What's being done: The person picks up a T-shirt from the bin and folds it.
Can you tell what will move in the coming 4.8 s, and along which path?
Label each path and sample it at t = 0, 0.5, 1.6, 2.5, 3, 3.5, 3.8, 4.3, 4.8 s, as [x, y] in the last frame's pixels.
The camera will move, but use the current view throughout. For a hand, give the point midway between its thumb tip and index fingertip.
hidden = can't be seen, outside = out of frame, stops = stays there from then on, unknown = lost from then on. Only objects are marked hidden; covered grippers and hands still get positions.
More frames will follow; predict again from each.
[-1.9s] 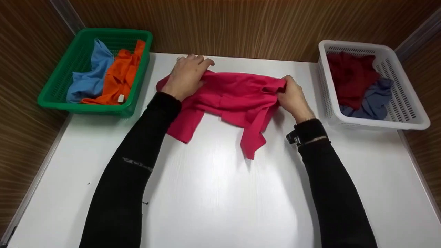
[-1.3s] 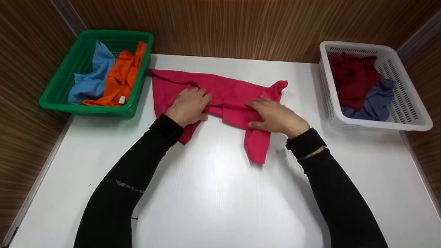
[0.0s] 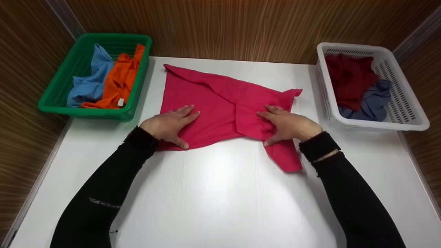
bright pink T-shirt: [229, 110] [225, 114] [228, 118] [230, 126] [231, 125] [229, 127] [231, 134] stops
right hand: [264, 126] [266, 122] [275, 68] unknown

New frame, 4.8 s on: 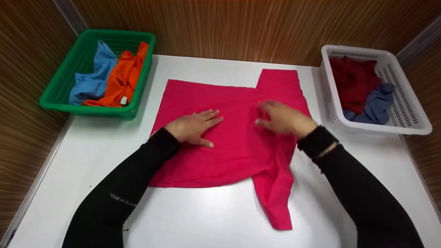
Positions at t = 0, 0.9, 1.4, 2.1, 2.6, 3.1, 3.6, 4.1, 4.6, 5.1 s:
bright pink T-shirt: [233, 135] [234, 132] [235, 116] [234, 112] [234, 114] stops
right hand: [262, 112] [288, 136] [285, 116] [273, 118] [273, 118] unknown

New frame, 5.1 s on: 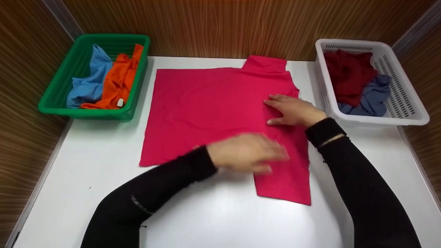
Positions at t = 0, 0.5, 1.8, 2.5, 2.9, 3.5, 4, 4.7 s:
bright pink T-shirt: [230, 114] [231, 115] [234, 107] [234, 107] [234, 107] [234, 107] [234, 106] [233, 97]
left hand: [278, 161] [202, 109] [194, 89] [199, 103] [196, 125] [183, 149] [179, 136] [179, 120]
right hand: [270, 111] [268, 104] [275, 91] [278, 105] [277, 138] [278, 178] [287, 156] [297, 120]

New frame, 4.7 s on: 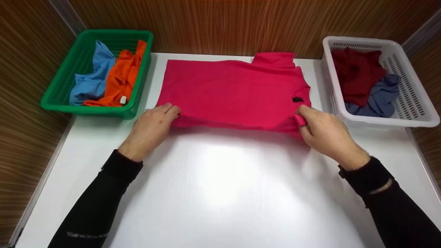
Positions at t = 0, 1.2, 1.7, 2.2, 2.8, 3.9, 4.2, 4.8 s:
bright pink T-shirt: [238, 96] [238, 104] [237, 104] [236, 104] [236, 104] [236, 107] [237, 118] [237, 125]
left hand: [182, 118] [176, 116] [175, 113] [193, 121] [194, 126] [208, 121] [208, 132] [206, 131]
right hand: [303, 121] [298, 88] [285, 80] [286, 95] [309, 116] [263, 112] [265, 122] [271, 111]

